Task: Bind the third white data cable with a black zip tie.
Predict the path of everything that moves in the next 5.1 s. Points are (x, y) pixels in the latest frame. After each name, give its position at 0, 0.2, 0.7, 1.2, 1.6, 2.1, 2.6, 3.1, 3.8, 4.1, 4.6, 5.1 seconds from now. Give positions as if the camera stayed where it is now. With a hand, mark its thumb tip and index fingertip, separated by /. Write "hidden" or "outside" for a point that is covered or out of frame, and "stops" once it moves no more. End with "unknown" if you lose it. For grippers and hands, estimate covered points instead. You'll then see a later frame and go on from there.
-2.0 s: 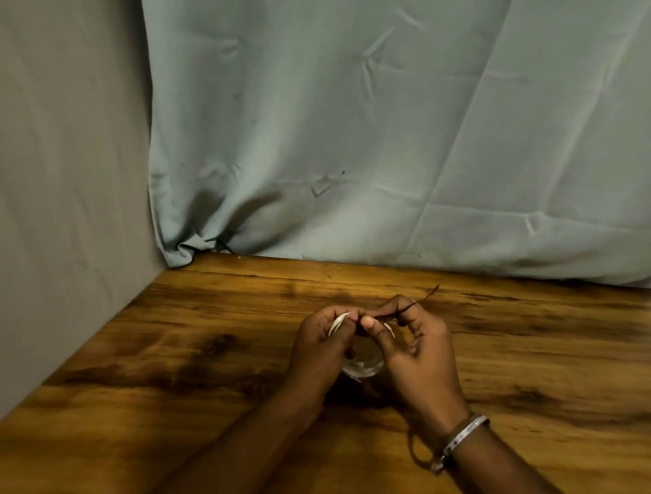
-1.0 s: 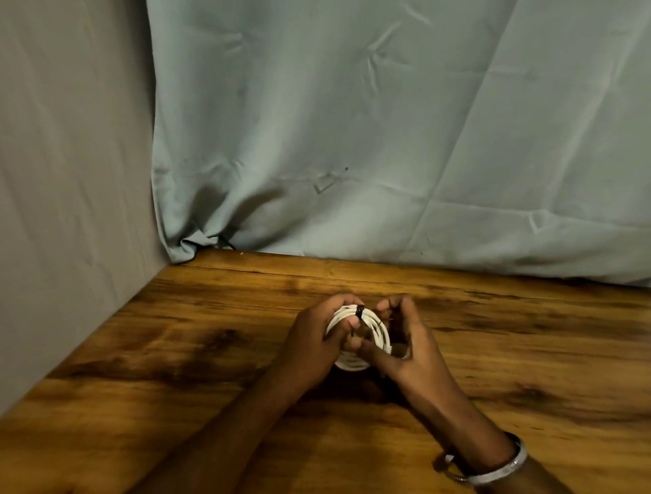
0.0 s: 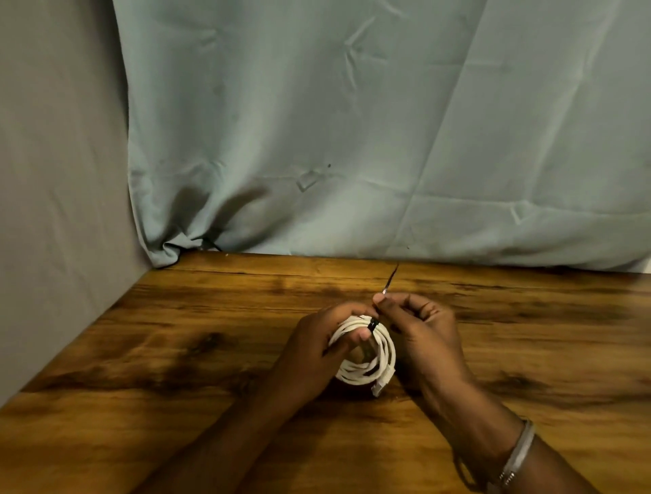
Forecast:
coiled white data cable: (364, 351) (365, 349) (361, 341) (347, 339) (343, 336) (340, 337) (347, 335) (361, 339) (375, 355) (380, 355) (368, 344) (360, 341)
black zip tie: (376, 319) (378, 314) (374, 307) (339, 309) (338, 310) (342, 315) (348, 311) (365, 318) (375, 324) (379, 322) (365, 310) (368, 305)
left hand: (368, 323)/(377, 308) (371, 322)/(372, 308) (365, 317)/(367, 314) (338, 316)/(348, 309) (332, 314)/(346, 304) (338, 323)/(343, 308) (341, 311)/(353, 299) (351, 316)/(368, 300) (371, 326)/(383, 313) (374, 325)/(384, 310) (362, 316)/(376, 298) (361, 312)/(367, 298)
right hand: (377, 298)/(374, 300) (376, 295)/(378, 296) (376, 292)/(378, 296) (339, 327)/(339, 321) (330, 339)/(338, 332) (338, 342)/(337, 341) (378, 293)/(350, 327) (369, 309)/(346, 314) (368, 331)/(355, 328) (368, 333)/(356, 331) (364, 307)/(367, 317) (377, 300)/(381, 314)

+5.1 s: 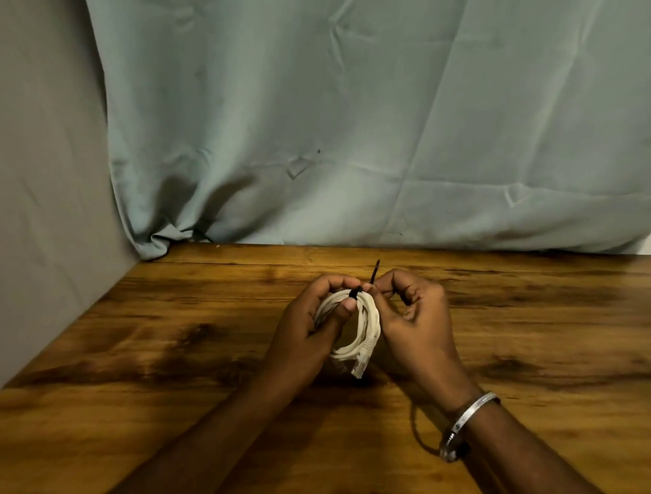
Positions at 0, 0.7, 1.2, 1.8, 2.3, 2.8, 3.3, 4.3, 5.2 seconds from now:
coiled white data cable: (349, 328) (337, 327) (334, 329) (339, 334) (338, 332) (337, 333) (340, 331) (337, 337) (340, 337)
black zip tie: (357, 291) (347, 297) (343, 303) (347, 308) (342, 307) (343, 308) (345, 304) (346, 313) (350, 310)
left hand: (350, 298)/(356, 284) (340, 304)/(340, 287) (336, 305)/(342, 290) (340, 310)/(348, 294) (336, 308)/(343, 296) (337, 307)/(343, 295) (339, 307)/(345, 294) (340, 313)/(347, 300) (343, 315)/(344, 301)
right hand: (367, 286)/(370, 300) (360, 292)/(357, 281) (355, 307)/(347, 295) (354, 315)/(352, 317) (356, 316)/(350, 325) (354, 311)/(349, 320) (351, 305)/(351, 306) (357, 322)/(355, 329) (357, 309)/(355, 320)

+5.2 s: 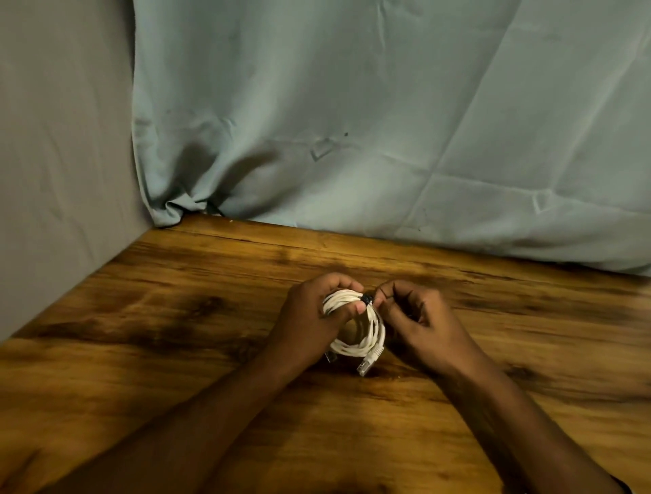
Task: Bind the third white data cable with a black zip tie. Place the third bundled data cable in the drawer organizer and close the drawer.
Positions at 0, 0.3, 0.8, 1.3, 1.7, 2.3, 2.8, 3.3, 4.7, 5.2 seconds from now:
coiled white data cable: (354, 325) (351, 324) (353, 313) (356, 325) (366, 325) (349, 300) (359, 305) (344, 296) hidden hidden
black zip tie: (367, 298) (361, 297) (368, 286) (367, 296) (376, 296) (367, 285) (377, 293) (351, 267) hidden hidden
left hand: (360, 303)/(361, 289) (358, 303)/(359, 289) (360, 293)/(358, 278) (363, 302)/(363, 290) (375, 302)/(370, 289) (370, 296)/(366, 271) (381, 304)/(386, 297) (350, 278)/(342, 260) unknown
right hand: (375, 299)/(371, 310) (371, 299)/(368, 304) (379, 294)/(366, 299) (375, 294)/(373, 314) (376, 280)/(376, 296) (364, 294)/(372, 292) (369, 303)/(387, 326) (376, 286)/(365, 273) unknown

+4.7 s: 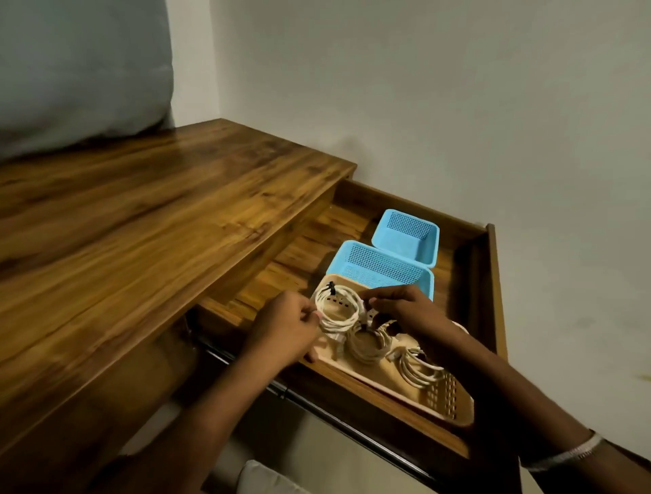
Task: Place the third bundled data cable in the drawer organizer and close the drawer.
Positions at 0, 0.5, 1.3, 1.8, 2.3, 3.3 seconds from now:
coiled white data cable: (338, 309) (341, 310) (371, 329) (371, 329) (371, 329) hidden
black zip tie: (332, 288) (330, 292) (362, 308) (362, 308) hidden hidden
wooden drawer: (366, 311) (366, 311) (366, 311) (355, 305) (320, 279) (278, 257)
left hand: (322, 311)/(325, 311) (326, 325)/(322, 313) (554, 400)/(504, 330) (499, 410)/(469, 310) (382, 350)/(363, 268) (232, 279)/(239, 220)
right hand: (374, 305)/(357, 300) (370, 309)/(356, 307) (526, 342)/(523, 326) (487, 340)/(473, 329) (397, 299)/(384, 289) (265, 251)/(262, 238)

